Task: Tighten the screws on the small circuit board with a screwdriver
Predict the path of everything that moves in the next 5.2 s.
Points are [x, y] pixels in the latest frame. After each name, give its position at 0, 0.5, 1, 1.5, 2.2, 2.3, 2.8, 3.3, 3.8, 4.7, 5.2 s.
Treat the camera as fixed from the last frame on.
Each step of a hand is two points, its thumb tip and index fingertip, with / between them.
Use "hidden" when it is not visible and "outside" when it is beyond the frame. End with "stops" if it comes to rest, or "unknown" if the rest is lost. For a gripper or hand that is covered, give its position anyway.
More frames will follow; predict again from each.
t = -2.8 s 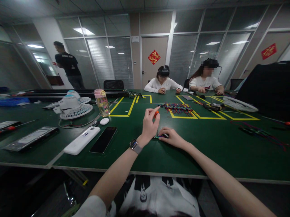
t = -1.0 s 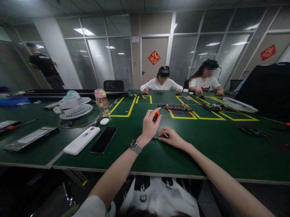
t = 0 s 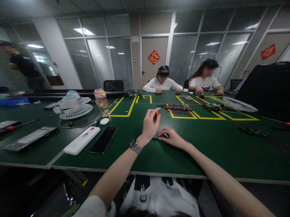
orange and black screwdriver: [157, 121] [157, 120] [157, 120] [157, 120] [158, 120] [158, 120] [158, 120] [154, 125] [152, 128] hidden hidden

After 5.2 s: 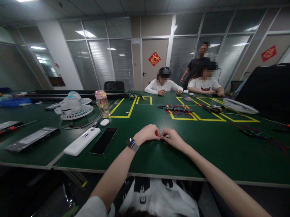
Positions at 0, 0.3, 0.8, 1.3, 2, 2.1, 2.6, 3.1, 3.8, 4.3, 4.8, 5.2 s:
small circuit board with wires: [160, 137] [160, 137] [160, 137] [159, 137] [159, 136] [159, 136] [162, 138] [163, 137] [165, 136] [164, 136] [161, 136] [172, 135]
left hand: [160, 139]/[159, 138] [159, 139]/[159, 138] [159, 139]/[158, 138] [158, 139]/[158, 138] [158, 139]/[158, 138] [158, 139]/[158, 138] [159, 140]/[159, 138] [160, 138]/[159, 138] [160, 134]/[159, 135] [159, 133]/[158, 135] [158, 131]/[157, 134] [158, 131]/[157, 133]
right hand: [161, 138]/[161, 139] [161, 137]/[161, 139] [161, 137]/[160, 139] [161, 137]/[160, 139] [161, 136]/[161, 138] [162, 136]/[161, 138] [161, 136]/[162, 137] [162, 141]/[160, 134] [166, 143]/[162, 131] [163, 141]/[160, 135] [163, 139]/[160, 137] [174, 137]/[173, 136]

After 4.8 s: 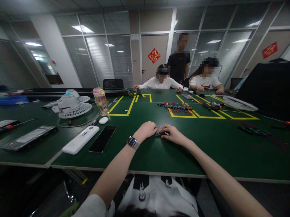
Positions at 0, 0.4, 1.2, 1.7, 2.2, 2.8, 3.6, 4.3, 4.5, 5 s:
orange and black screwdriver: hidden [146, 138] hidden hidden hidden hidden [150, 131] [150, 115] [152, 112] [157, 116]
small circuit board with wires: [160, 134] [172, 133] [241, 129] [241, 127] stops
small circuit board with wires: [161, 104] [161, 104] [161, 104] [161, 104] [161, 104] [160, 104] [157, 110] [158, 129] [158, 132] [157, 132]
left hand: [158, 129]/[156, 132] [157, 129]/[156, 131] [157, 131]/[157, 131] [158, 131]/[157, 132] [157, 132]/[157, 131] [157, 133]/[157, 132] [148, 133]/[148, 131] [152, 116]/[151, 110] [155, 113]/[153, 102] [160, 116]/[157, 106]
right hand: [162, 136]/[159, 135] [173, 135]/[172, 133] [235, 128]/[237, 131] [237, 128]/[243, 130] [198, 116]/[197, 115] [160, 108]/[160, 106] [160, 111]/[159, 111] [163, 132]/[161, 131] [161, 135]/[162, 134] [160, 135]/[161, 136]

